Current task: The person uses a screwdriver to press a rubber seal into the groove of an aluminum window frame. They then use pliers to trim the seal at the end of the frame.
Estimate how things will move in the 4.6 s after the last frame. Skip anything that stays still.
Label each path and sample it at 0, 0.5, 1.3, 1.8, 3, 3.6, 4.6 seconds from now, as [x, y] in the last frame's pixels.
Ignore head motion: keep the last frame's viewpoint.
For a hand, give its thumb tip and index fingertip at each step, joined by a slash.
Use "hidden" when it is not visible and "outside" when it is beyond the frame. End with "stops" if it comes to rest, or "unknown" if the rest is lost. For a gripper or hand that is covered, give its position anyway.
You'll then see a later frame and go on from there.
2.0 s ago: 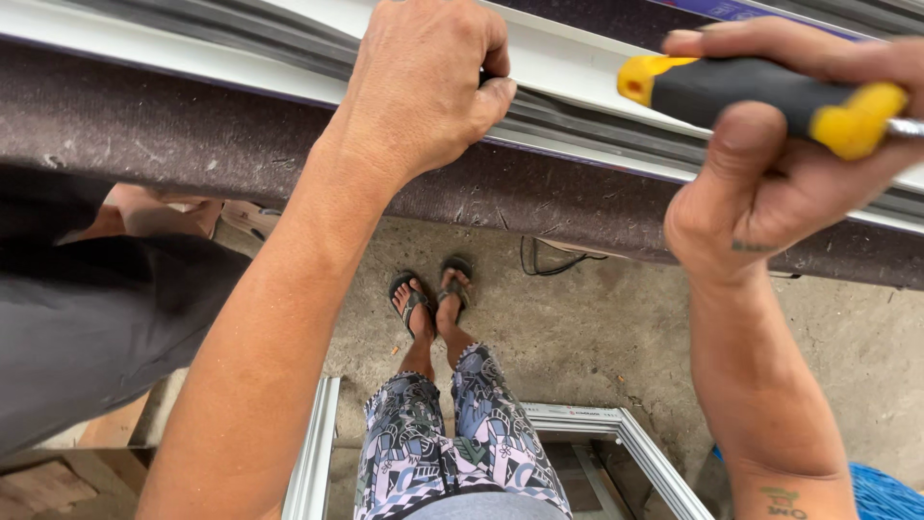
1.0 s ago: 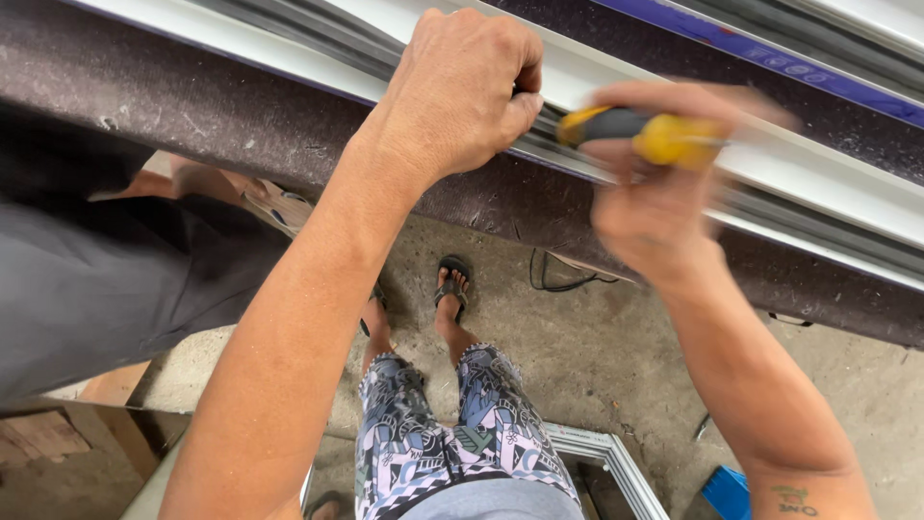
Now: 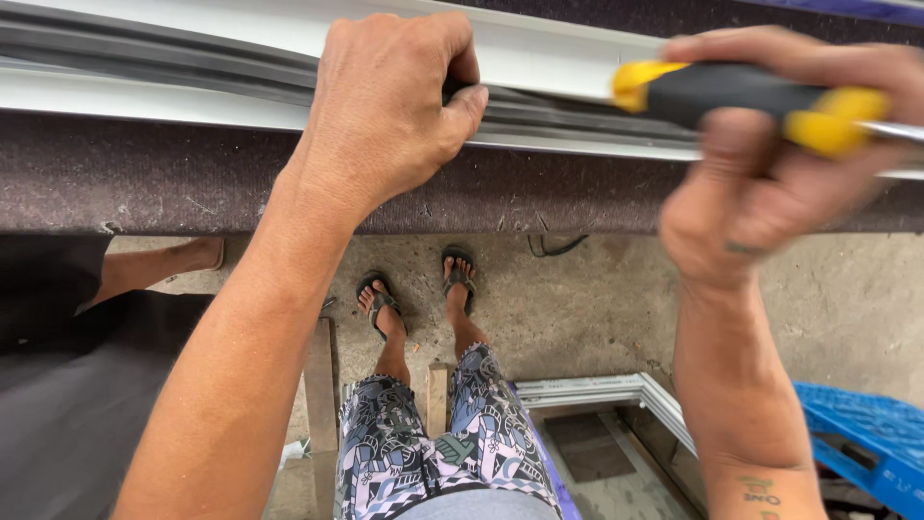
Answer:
yellow and black screwdriver: [765, 104] [731, 89] [609, 85] [683, 83] [632, 67] [543, 71] [638, 83]
dark gray rubber seal strip: [494, 107] [482, 108] [483, 107] [496, 102] [461, 92] [457, 86] [420, 81]
left hand: [476, 87]/[461, 83] [462, 86]/[447, 87] [469, 83]/[453, 81] [477, 77]/[462, 78] [445, 75]/[428, 73] [443, 70]/[428, 70] [404, 78]/[377, 70]
right hand: [620, 118]/[675, 72] [655, 83]/[693, 45] [584, 109]/[655, 53] [542, 90]/[602, 50] [522, 96]/[575, 63] [510, 86]/[563, 39] [525, 91]/[592, 36]

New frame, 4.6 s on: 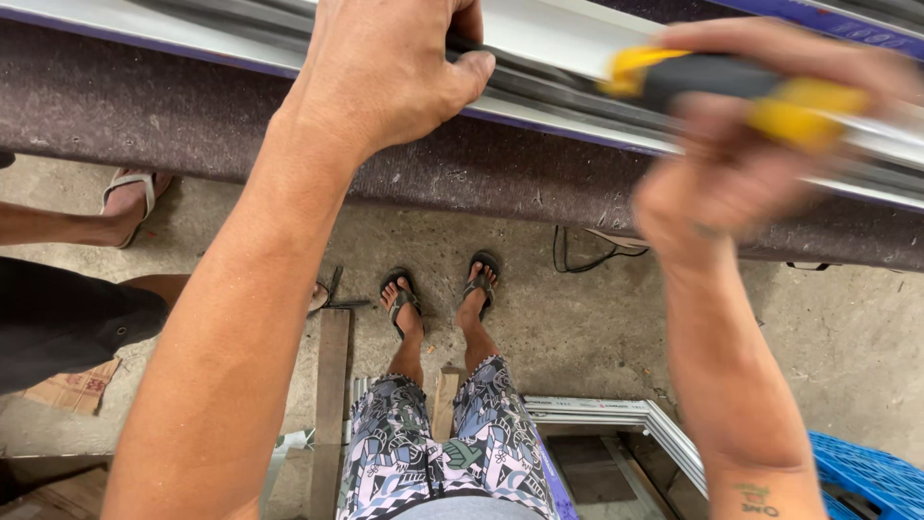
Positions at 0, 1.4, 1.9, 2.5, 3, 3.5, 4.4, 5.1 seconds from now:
yellow and black screwdriver: [744, 95] [620, 75] [596, 94] [609, 89] [613, 116] [602, 105] [565, 101] [566, 76]
dark gray rubber seal strip: [498, 71] [502, 83] [502, 88] [508, 91] [462, 89] stops
left hand: [483, 66]/[458, 54] [476, 72]/[469, 71] [481, 74]/[475, 68] [499, 86]/[482, 75] [446, 77]/[428, 71] [427, 76]/[421, 79] stops
right hand: [623, 90]/[704, 45] [547, 98]/[604, 47] [582, 101]/[626, 55] [565, 120]/[617, 78] [626, 124]/[683, 82] [640, 107]/[662, 70] [578, 88]/[618, 58] [582, 89]/[629, 42]

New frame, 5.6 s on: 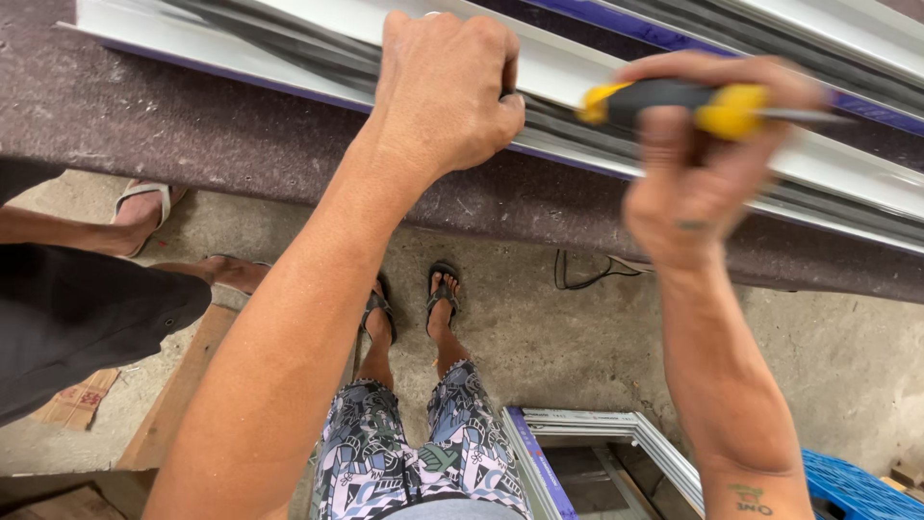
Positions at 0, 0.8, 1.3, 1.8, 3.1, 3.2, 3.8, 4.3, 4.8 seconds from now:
yellow and black screwdriver: [693, 108] [623, 110] [596, 111] [667, 120] [680, 67] [560, 92] [649, 74] [625, 83] [548, 89]
dark gray rubber seal strip: [530, 114] [525, 112] [518, 110] [486, 105] [479, 106] [479, 101] [481, 103] [486, 101] [463, 100]
left hand: [499, 94]/[499, 98] [499, 99]/[493, 106] [507, 102]/[495, 103] [455, 93]/[448, 97] [447, 87]/[446, 95] [449, 87]/[449, 94] [452, 82]/[451, 90] [457, 84]/[456, 92] [448, 89]/[424, 80]
right hand: [589, 124]/[638, 90] [593, 126]/[654, 86] [598, 127]/[634, 85] [585, 131]/[655, 87] [559, 84]/[599, 50] [532, 100]/[573, 63] [537, 87]/[575, 44] [514, 104]/[558, 69] [517, 112]/[561, 61]

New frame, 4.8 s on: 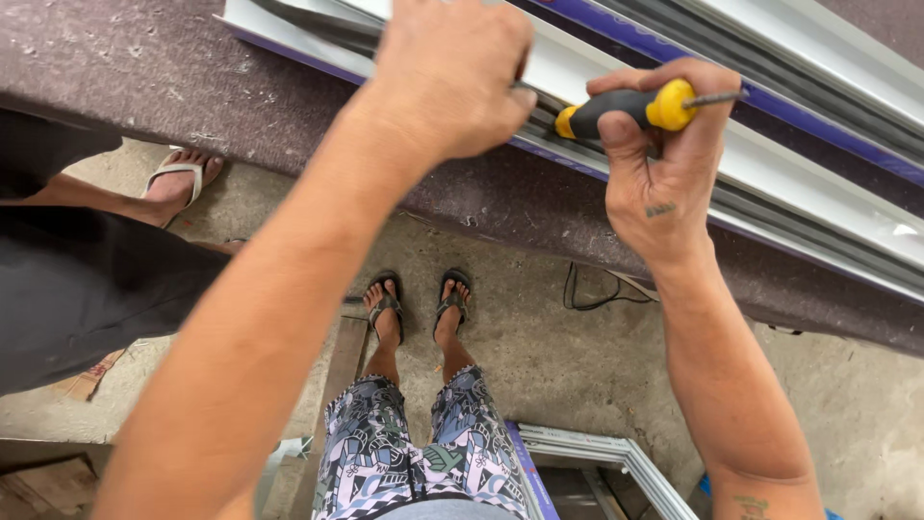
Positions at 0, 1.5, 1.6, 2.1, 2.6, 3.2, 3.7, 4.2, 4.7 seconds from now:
yellow and black screwdriver: [640, 111] [733, 94] [630, 90] [653, 78] [702, 72] [584, 80] [596, 68] [577, 78] [552, 123]
dark gray rubber seal strip: [540, 107] [507, 88] [503, 90] [506, 89] [501, 90] [496, 90] [501, 90] [487, 97] [431, 84]
left hand: [528, 94]/[506, 80] [483, 70]/[471, 65] [484, 68]/[471, 64] [478, 72]/[470, 65] [476, 72]/[468, 64] [474, 72]/[466, 68] [476, 72]/[469, 67] [459, 71]/[466, 33] [410, 74]/[393, 50]
right hand: [607, 128]/[656, 86] [630, 96]/[677, 50] [629, 93]/[675, 49] [606, 106]/[671, 48] [646, 100]/[704, 46] [586, 87]/[630, 37] [576, 97]/[621, 40] [541, 97]/[587, 49] [523, 125]/[577, 74]

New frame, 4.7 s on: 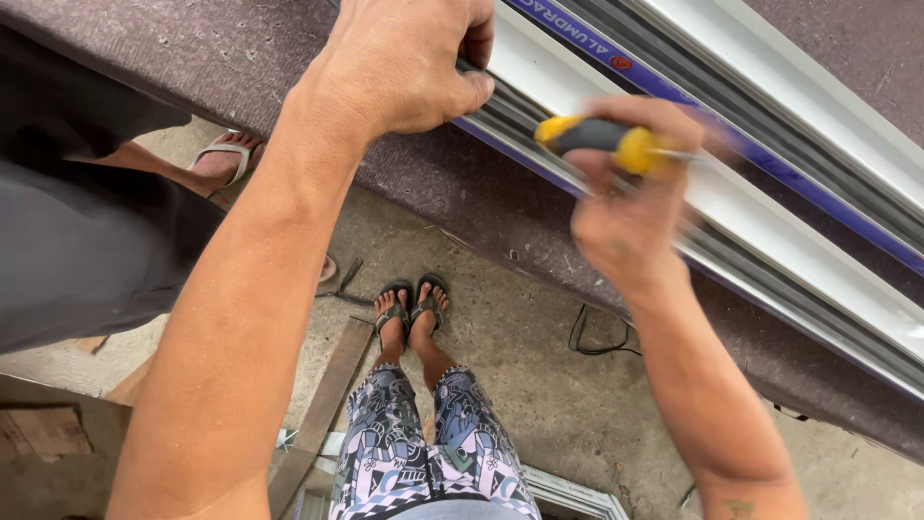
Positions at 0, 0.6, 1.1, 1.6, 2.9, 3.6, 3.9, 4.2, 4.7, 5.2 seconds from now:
yellow and black screwdriver: [614, 143] [677, 123] [677, 135] [672, 149] [564, 111] [687, 140] [762, 183] [732, 172] [645, 116] [622, 122]
dark gray rubber seal strip: [495, 98] [497, 104] [493, 115] [487, 115] [484, 112] [525, 86] [534, 91] [519, 83] [523, 80] [527, 84]
left hand: [479, 86]/[468, 62] [469, 87]/[468, 71] [477, 92]/[469, 81] [472, 95]/[465, 85] [475, 93]/[468, 73] [520, 67]/[519, 43] [517, 66]/[521, 54] [510, 68]/[513, 48] [510, 62]/[519, 42] [515, 62]/[523, 46]
right hand: [587, 141]/[644, 105] [573, 125]/[619, 101] [557, 119]/[595, 99] [581, 125]/[619, 110] [549, 100]/[599, 76] [664, 141]/[745, 148] [631, 136]/[697, 137] [695, 151]/[759, 146] [580, 115]/[638, 111] [623, 134]/[689, 127]

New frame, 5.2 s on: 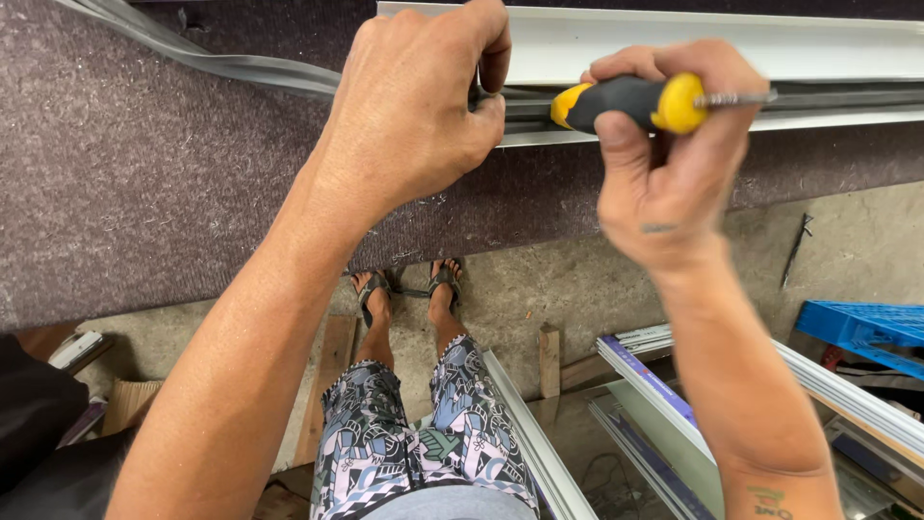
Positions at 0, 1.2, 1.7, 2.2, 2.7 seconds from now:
yellow and black screwdriver: [645, 105] [698, 91] [707, 101] [778, 120] [501, 360]
dark gray rubber seal strip: [510, 105] [519, 103] [532, 104] [532, 109] [592, 119]
left hand: [485, 92]/[486, 76] [497, 83]/[484, 67] [506, 89]/[493, 73] [517, 100]/[497, 79] [560, 144]/[581, 93]
right hand: [655, 119]/[720, 72] [662, 106]/[756, 46] [665, 120]/[749, 73] [758, 129]/[854, 82] [500, 357]/[525, 343]

